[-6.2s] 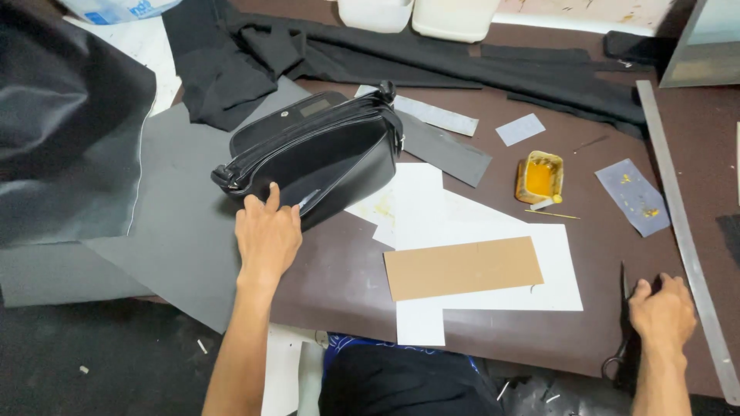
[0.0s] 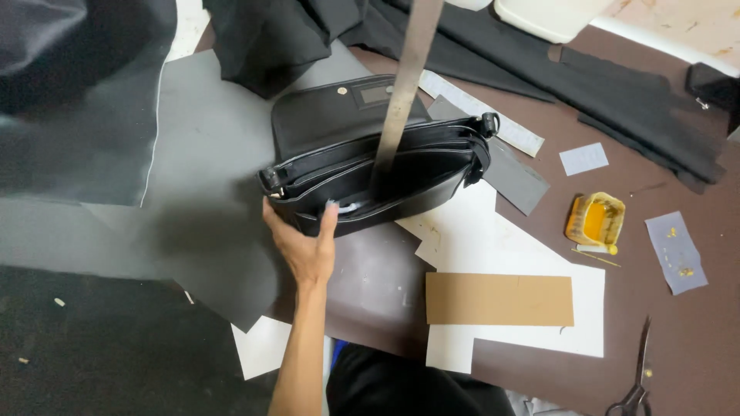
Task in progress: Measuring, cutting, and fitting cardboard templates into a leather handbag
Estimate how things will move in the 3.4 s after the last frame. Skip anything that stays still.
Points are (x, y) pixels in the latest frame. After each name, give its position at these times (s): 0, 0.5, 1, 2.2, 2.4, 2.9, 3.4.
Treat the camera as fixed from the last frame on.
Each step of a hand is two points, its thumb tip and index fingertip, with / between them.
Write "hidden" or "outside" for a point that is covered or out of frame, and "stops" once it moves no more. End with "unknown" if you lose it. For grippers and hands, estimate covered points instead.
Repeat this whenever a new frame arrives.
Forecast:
black leather handbag: (376, 168) (350, 163) (344, 172) (470, 201) (473, 204) (494, 212) (502, 218)
long steel ruler: hidden hidden hidden (597, 189) (731, 229) (570, 333) (558, 330)
left hand: (329, 207)/(261, 192) (274, 162)/(256, 154) (319, 92)/(298, 78) (440, 228)/(426, 143) (446, 215)/(437, 141) (484, 228)/(475, 155) (479, 234)/(480, 161)

